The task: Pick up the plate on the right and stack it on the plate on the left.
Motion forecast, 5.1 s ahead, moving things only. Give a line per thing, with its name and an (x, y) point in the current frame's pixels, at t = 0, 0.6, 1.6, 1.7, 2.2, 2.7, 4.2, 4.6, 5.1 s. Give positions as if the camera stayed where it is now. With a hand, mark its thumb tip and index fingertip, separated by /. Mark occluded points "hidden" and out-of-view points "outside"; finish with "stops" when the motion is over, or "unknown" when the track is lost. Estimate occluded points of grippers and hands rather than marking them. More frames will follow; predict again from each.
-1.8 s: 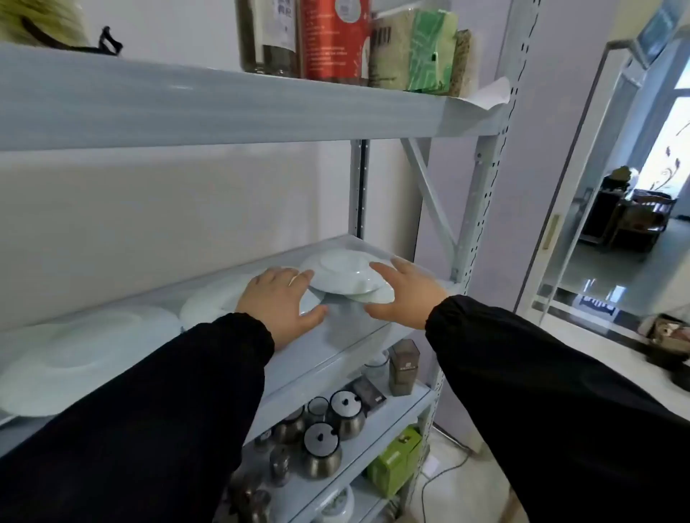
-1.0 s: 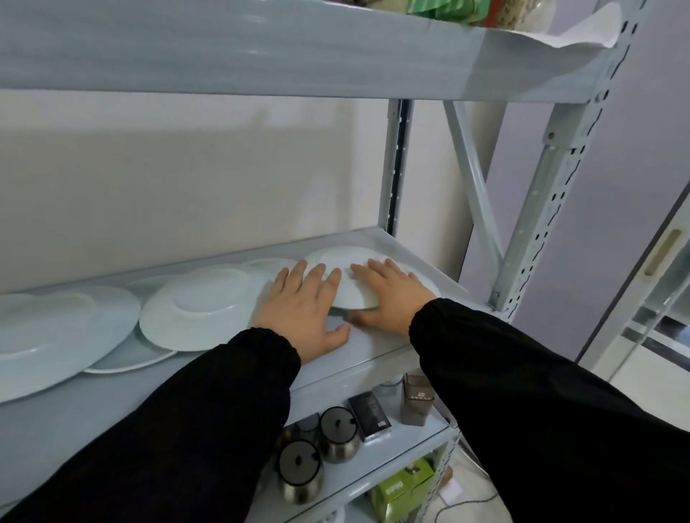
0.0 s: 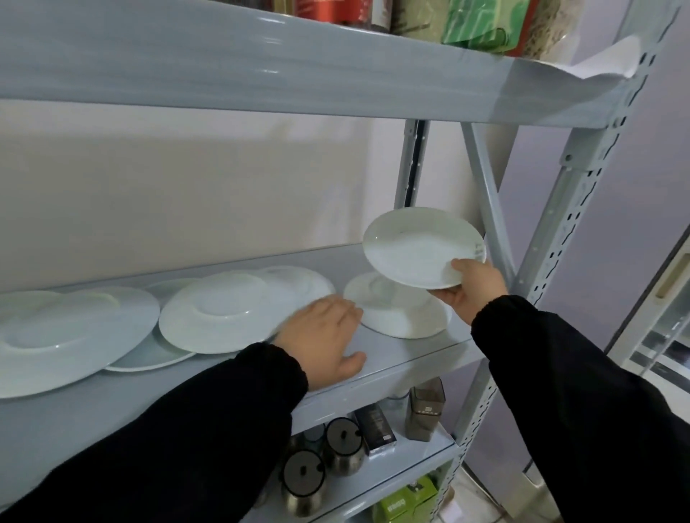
white plate with lettering: (424, 248) (439, 247) (410, 287) (411, 289) stops
white plate with lettering: (397, 305) (384, 319) (325, 339) (322, 340) (314, 344) (307, 348) (321, 342) (314, 343) (326, 352)
left hand: (362, 352)/(357, 304) (419, 365)/(396, 329) (362, 400)/(335, 363) (358, 399)/(331, 358) (289, 376)/(266, 323) (306, 409)/(283, 331) (298, 402)/(266, 327) (288, 360)/(255, 318) (307, 411)/(275, 330)
right hand: (451, 265)/(456, 254) (467, 265)/(465, 254) (448, 300)/(444, 303) (451, 303)/(454, 307) (322, 370)/(327, 314) (324, 404)/(333, 320) (344, 370)/(346, 312) (376, 296)/(370, 303) (386, 359)/(366, 316)

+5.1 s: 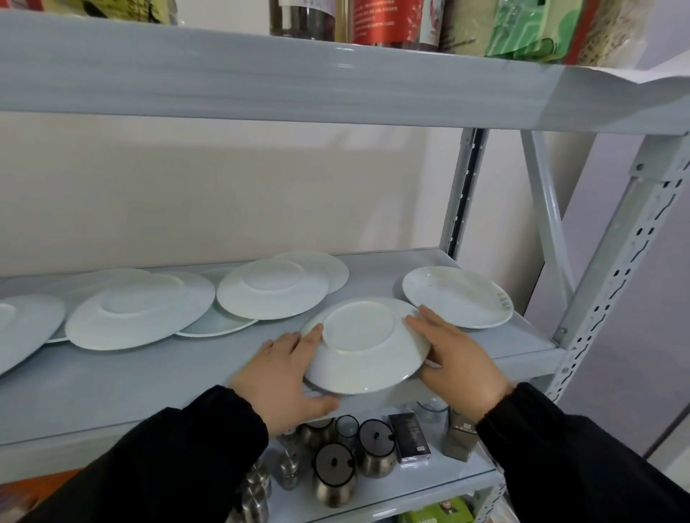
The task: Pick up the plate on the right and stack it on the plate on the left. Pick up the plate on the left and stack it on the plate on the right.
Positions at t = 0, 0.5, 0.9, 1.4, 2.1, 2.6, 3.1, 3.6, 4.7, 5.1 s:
white plate with lettering: (362, 344) (398, 300) (483, 278) (473, 295) stops
white plate with lettering: (273, 287) (273, 287) (273, 287) (273, 287) (273, 287) (273, 287) (265, 286) (360, 227) (437, 284) (435, 283)
left hand: (340, 397)/(318, 320) (334, 293)/(348, 308) (379, 348)/(371, 301) (367, 342)/(358, 319) (345, 339)/(341, 317) (237, 333)/(235, 305) (229, 338)/(233, 305) (299, 284)/(310, 243) (348, 323)/(361, 288) (349, 323)/(362, 289)
right hand: (422, 362)/(404, 317) (424, 367)/(403, 322) (520, 313)/(477, 288) (496, 328)/(467, 308) (463, 338)/(447, 299) (323, 325)/(311, 273) (313, 310)/(282, 285) (405, 243)/(402, 235) (466, 296)/(467, 309) (448, 282)/(465, 285)

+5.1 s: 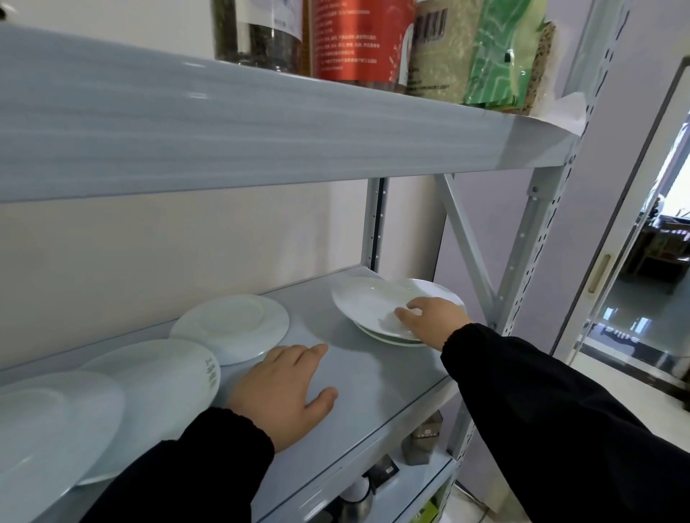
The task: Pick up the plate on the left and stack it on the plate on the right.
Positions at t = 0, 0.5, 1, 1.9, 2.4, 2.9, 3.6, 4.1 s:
white plate with lettering: (385, 308) (355, 304) stops
white plate with lettering: (32, 442) (32, 442) outside (22, 316) (287, 255) (408, 277) (413, 302) (419, 302)
left hand: (333, 386)/(325, 336) (273, 409)/(265, 367) (100, 482)/(68, 397) outside (241, 254)/(253, 251) (386, 293)/(375, 265) (409, 308)/(396, 304) (371, 305)/(349, 285)
right hand: (399, 306)/(410, 303) (270, 350)/(271, 303) (241, 383)/(234, 336) (239, 399)/(237, 353) (351, 408)/(338, 356) (463, 388)/(441, 345) (470, 383)/(448, 344) (419, 376)/(396, 333)

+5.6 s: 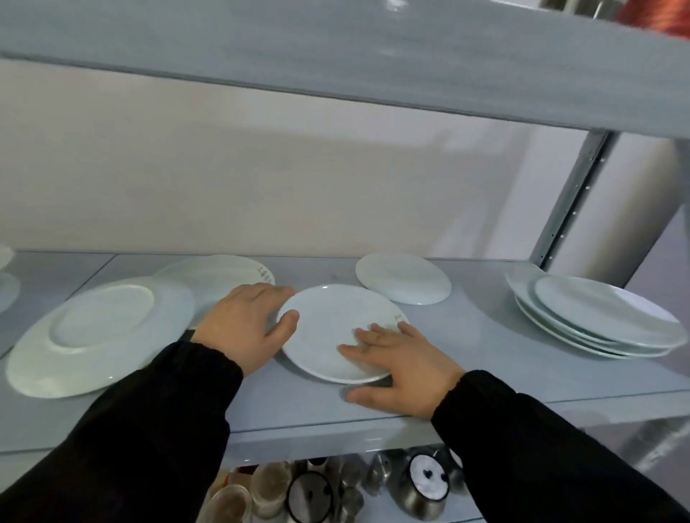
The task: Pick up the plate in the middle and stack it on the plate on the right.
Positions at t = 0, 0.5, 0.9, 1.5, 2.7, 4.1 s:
white plate with lettering: (403, 278) (397, 274) (424, 302) (458, 354) (388, 397) (400, 313)
white plate with lettering: (342, 332) (342, 332) (342, 332) (342, 332) (312, 338) (355, 353)
left hand: (294, 312)/(291, 289) (282, 310)/(282, 293) (276, 311)/(275, 291) (283, 314)/(273, 296) (274, 307)/(270, 297) (331, 295)/(316, 280)
right hand: (352, 396)/(339, 341) (394, 298)/(406, 261) (422, 337)/(426, 293) (484, 441)/(469, 355) (447, 458)/(438, 388) (461, 295)/(463, 273)

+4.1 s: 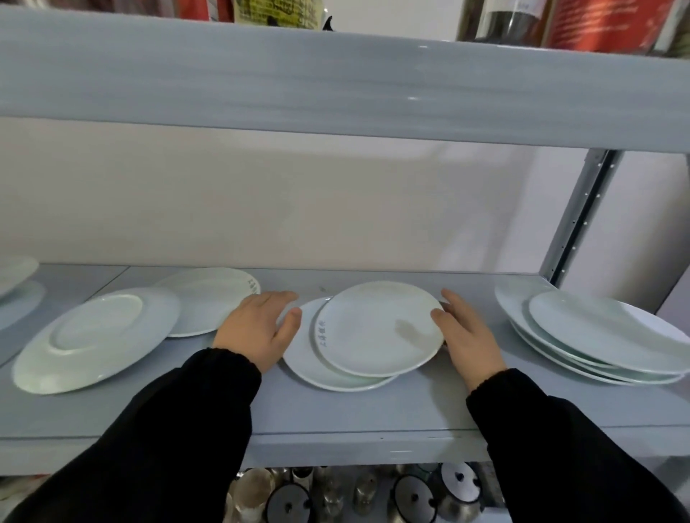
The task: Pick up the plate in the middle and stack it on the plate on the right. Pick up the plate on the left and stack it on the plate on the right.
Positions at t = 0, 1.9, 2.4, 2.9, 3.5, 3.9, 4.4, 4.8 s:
white plate with lettering: (381, 328) (393, 333) stops
white plate with lettering: (97, 338) (66, 320) (21, 270) (237, 287) (325, 321) (334, 324) stops
left hand: (296, 308)/(292, 294) (19, 368)/(35, 334) outside (199, 288)/(209, 273) (280, 321)/(277, 293) (268, 314)/(274, 304) (266, 311)/(272, 309) (221, 319)/(226, 322)
right hand: (433, 311)/(440, 288) (177, 377)/(190, 327) (181, 371)/(199, 322) (334, 359)/(342, 317) (410, 351)/(416, 308) (422, 348)/(425, 315) (426, 345)/(429, 315) (429, 345)/(433, 328)

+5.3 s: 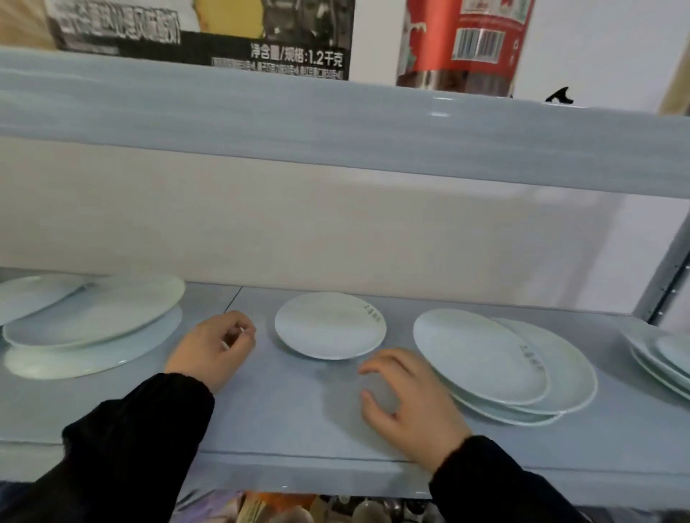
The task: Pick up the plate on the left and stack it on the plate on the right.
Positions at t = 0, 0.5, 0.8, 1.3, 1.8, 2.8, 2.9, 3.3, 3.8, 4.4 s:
white plate with lettering: (330, 325) (330, 325) (330, 336) (335, 337) (332, 334) (512, 352) stops
left hand: (252, 335)/(255, 337) (253, 337)/(257, 338) (248, 334)/(253, 339) (252, 334)/(260, 322) (246, 332)/(255, 322) (256, 342)/(265, 337) (256, 342)/(265, 337) (261, 338)/(268, 331) (254, 338)/(264, 327) (231, 334)/(238, 319)
right hand: (364, 393)/(361, 373) (348, 370)/(347, 355) (345, 379)/(352, 374) (339, 371)/(328, 358) (354, 379)/(339, 370) (507, 405)/(520, 394) (504, 403)/(512, 379) (395, 425)/(398, 379) (260, 356)/(268, 309) (266, 347)/(267, 307)

